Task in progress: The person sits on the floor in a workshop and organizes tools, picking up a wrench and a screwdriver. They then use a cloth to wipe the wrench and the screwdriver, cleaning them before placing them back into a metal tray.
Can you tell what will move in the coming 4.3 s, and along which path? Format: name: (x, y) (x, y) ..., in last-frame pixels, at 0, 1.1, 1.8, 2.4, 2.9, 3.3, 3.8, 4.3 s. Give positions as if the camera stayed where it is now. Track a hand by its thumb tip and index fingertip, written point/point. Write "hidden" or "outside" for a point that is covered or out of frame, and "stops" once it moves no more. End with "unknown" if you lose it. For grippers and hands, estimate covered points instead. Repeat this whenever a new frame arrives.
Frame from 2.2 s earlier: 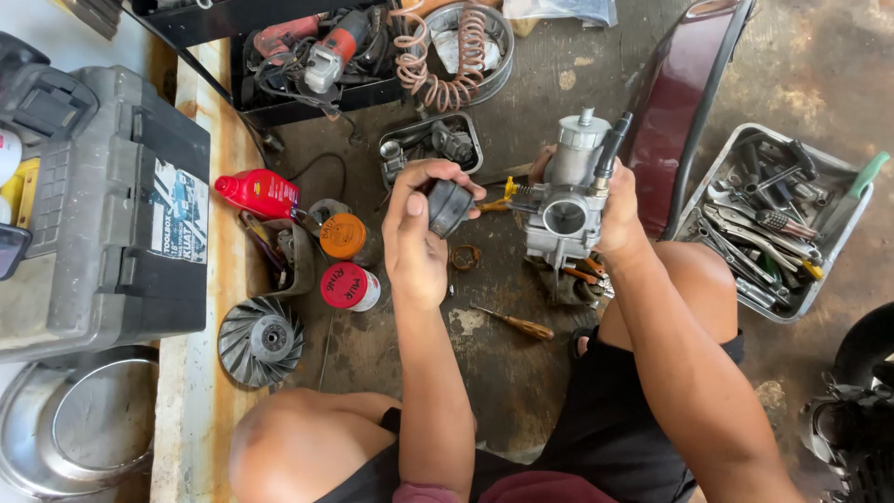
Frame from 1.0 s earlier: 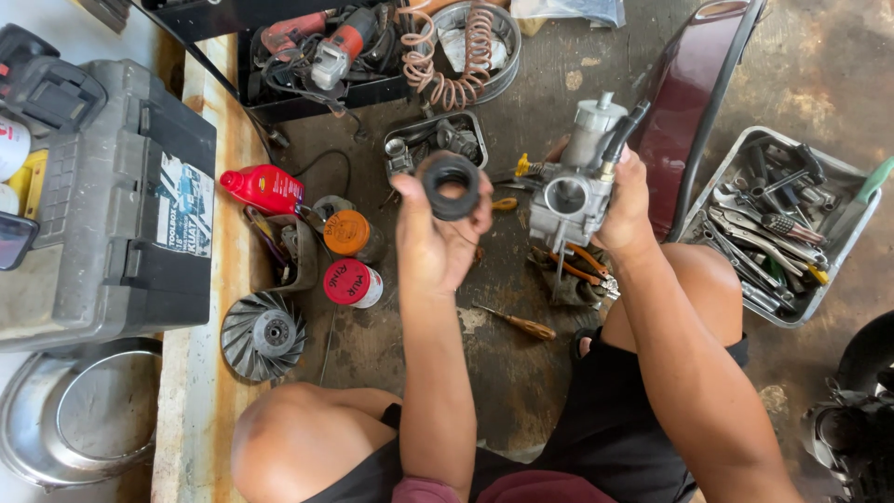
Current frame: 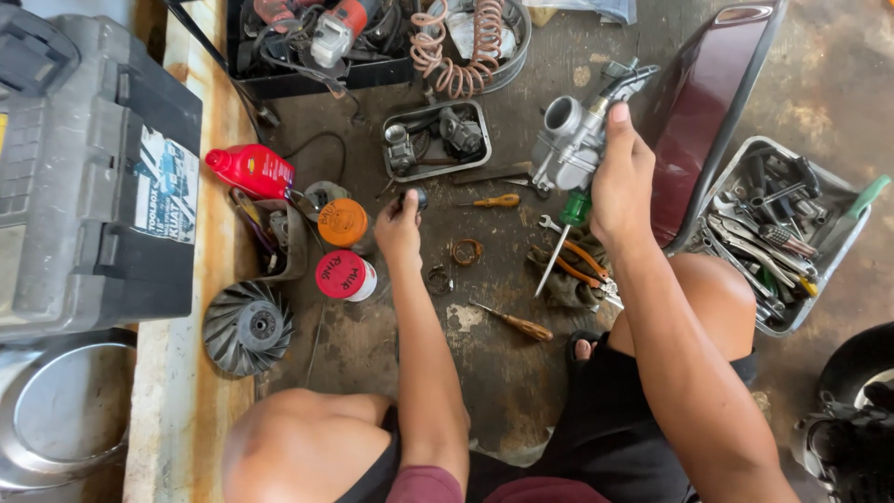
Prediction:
silver carburetor with black hose: (576, 140) (451, 115) (455, 117) (461, 120) (462, 123) (468, 123) (483, 114) (468, 126)
black rubber ring: (415, 200) (425, 174) (423, 177) (426, 169) (428, 161) (434, 150) (438, 150) (440, 155)
green-handled screwdriver: (567, 228) (472, 215) (444, 208) (503, 203) (500, 194) (498, 187) (496, 178) (492, 191)
silver carburetor: (460, 134) (460, 134) (430, 130) (422, 129) stops
left hand: (411, 194)/(401, 201) (437, 177)/(418, 169) (438, 178)/(417, 170) (441, 173)/(418, 159) (443, 162)/(419, 151) (443, 155)/(423, 142) (450, 158)/(430, 143) (451, 163)/(431, 148)
right hand: (621, 107)/(584, 127) (437, 127)/(466, 128) (419, 148)/(451, 137) (454, 127)/(481, 114) (455, 138)/(480, 130) (465, 134)/(487, 128) (503, 110)/(509, 116) (483, 126)/(489, 128)

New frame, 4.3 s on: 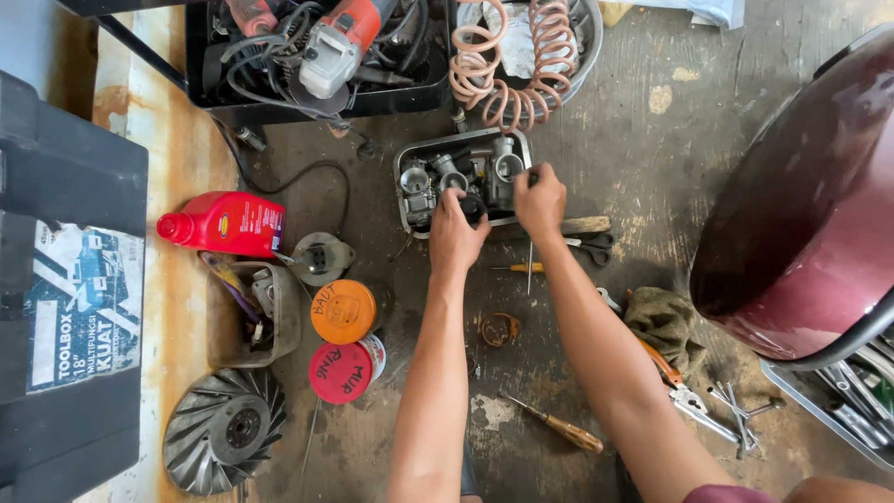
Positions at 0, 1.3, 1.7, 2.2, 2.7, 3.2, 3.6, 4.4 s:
silver carburetor with black hose: (506, 170) (553, 183) (552, 187) (553, 187) (555, 187) (556, 185) (557, 186) (547, 179)
black rubber ring: (471, 208) (468, 203) (460, 207) (475, 212) (485, 226) (499, 214) (490, 208) (474, 250)
green-handled screwdriver: (531, 251) (576, 213) (576, 213) (575, 213) (576, 214) (577, 213) (580, 213) (570, 204)
left hand: (484, 219)/(460, 198) (468, 220)/(464, 183) (466, 216)/(453, 181) (494, 217)/(471, 192) (502, 232)/(482, 207) (514, 224)/(499, 194) (501, 213)/(492, 186) (491, 261)/(476, 234)
right hand: (525, 173)/(531, 174) (552, 194)/(574, 182) (552, 195)/(574, 183) (553, 198)/(576, 182) (556, 197)/(577, 181) (555, 199)/(580, 184) (554, 200)/(582, 183) (542, 193)/(570, 176)

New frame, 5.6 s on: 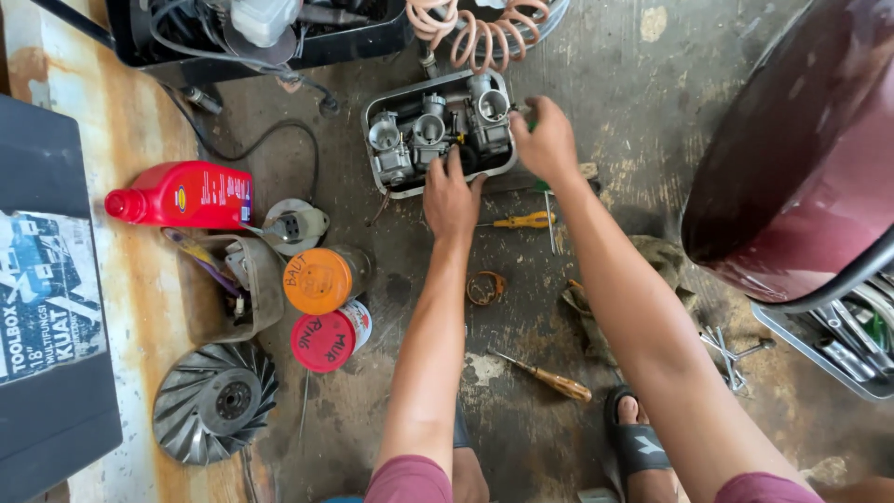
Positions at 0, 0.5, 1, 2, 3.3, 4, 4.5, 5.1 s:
silver carburetor with black hose: (489, 117) (467, 202) stops
black rubber ring: (467, 159) (441, 197) stops
green-handled screwdriver: (542, 182) (547, 319) (541, 467) (533, 480) stops
bunch of metal hose clamps: (447, 326) (447, 326) (447, 326) (425, 328) (439, 310) (434, 269) (427, 187) (409, 312)
left hand: (485, 180)/(455, 148) (419, 231)/(434, 246) (385, 314)/(401, 321) (422, 367)/(423, 360) (439, 351)/(416, 329) (457, 311)/(426, 280) (454, 302)/(428, 215) (430, 502)/(394, 425)
right hand: (512, 119)/(527, 105) (518, 218)/(539, 204) (501, 316)/(503, 289) (468, 351)/(471, 344) (465, 349)/(468, 340) (433, 301)/(436, 312) (409, 289)/(430, 319) (442, 480)/(427, 464)

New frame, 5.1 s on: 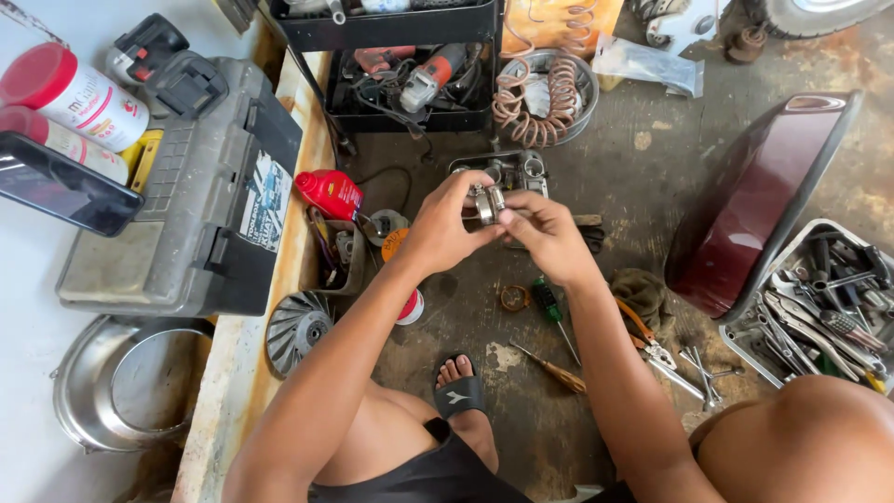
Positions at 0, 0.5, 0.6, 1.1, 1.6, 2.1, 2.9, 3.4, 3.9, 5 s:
bunch of metal hose clamps: (485, 204) (476, 198) (474, 202) (473, 221) (471, 206) (442, 147) outside hidden hidden outside
left hand: (498, 233)/(492, 182) (488, 228)/(485, 166) (483, 233)/(485, 169) (478, 252)/(485, 198) (482, 242)/(478, 173) (451, 169)/(440, 109) (866, 4)/outside unknown
right hand: (507, 215)/(500, 211) (485, 214)/(492, 211) (481, 218)/(490, 212) (472, 232)/(474, 207) (482, 199)/(472, 193) (456, 143)/(448, 128) outside/(708, 5) unknown

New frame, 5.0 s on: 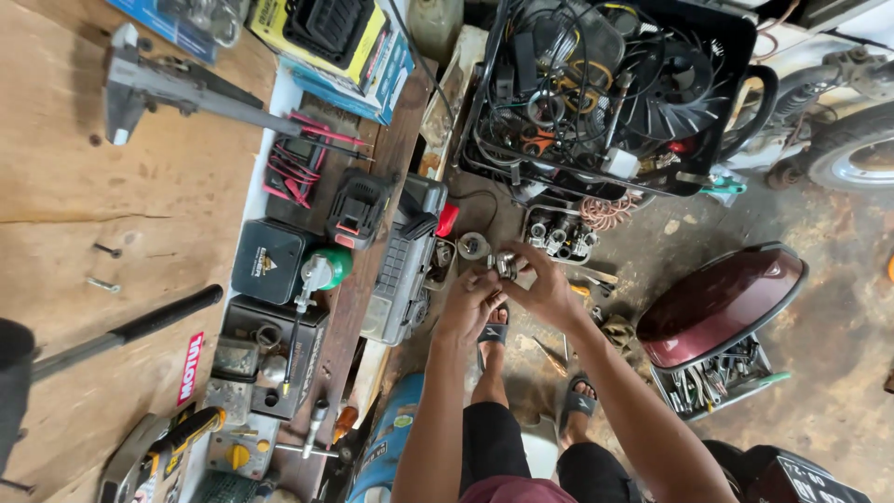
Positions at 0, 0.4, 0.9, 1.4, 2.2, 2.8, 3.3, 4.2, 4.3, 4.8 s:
bunch of metal hose clamps: (504, 265) (503, 271) (504, 323) (490, 351) (474, 307) (268, 116) (288, 98) (320, 134) (321, 140) (337, 130)
left hand: (495, 273)/(492, 273) (501, 279)/(495, 278) (500, 326)/(494, 321) (478, 357)/(480, 352) (458, 313)/(461, 291) (302, 216)/(329, 196) (305, 177)/(323, 145) (308, 160)/(317, 152) (305, 163)/(315, 153) (325, 165)/(331, 158)
right hand: (498, 283)/(501, 242) (504, 296)/(504, 251) (508, 357)/(500, 313) (492, 381)/(480, 347) (468, 348)/(457, 309) (256, 153)/(228, 100) (285, 140)/(255, 88) (330, 170)/(281, 123) (292, 148)/(286, 113) (298, 111)/(305, 90)

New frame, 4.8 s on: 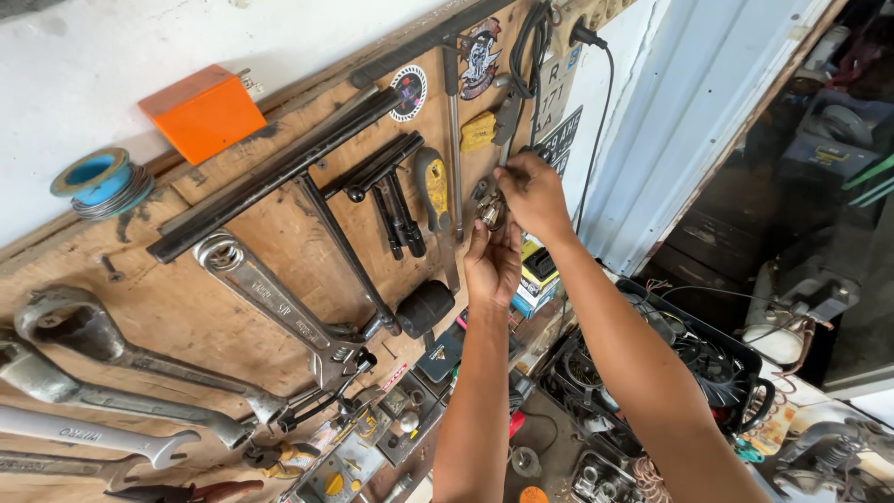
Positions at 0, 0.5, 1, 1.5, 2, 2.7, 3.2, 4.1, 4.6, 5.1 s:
bunch of metal hose clamps: (490, 208) (473, 214) (478, 209) (478, 209) hidden hidden hidden hidden hidden hidden
left hand: (475, 221)/(483, 219) (460, 229)/(472, 227) (465, 235)/(477, 227) (523, 287)/(563, 282) (534, 357)/(566, 373) (478, 333)/(470, 342) (502, 330)/(502, 323) (495, 340)/(494, 335) (487, 342)/(485, 336) (475, 335)/(471, 330)
right hand: (496, 177)/(502, 171) (482, 189)/(490, 182) (514, 190)/(508, 184) (570, 333)/(555, 323) (590, 387)/(579, 369) (579, 363)/(572, 356) (544, 333)/(537, 332) (527, 371)/(527, 368) (488, 404)/(488, 404) (481, 394)/(490, 400)

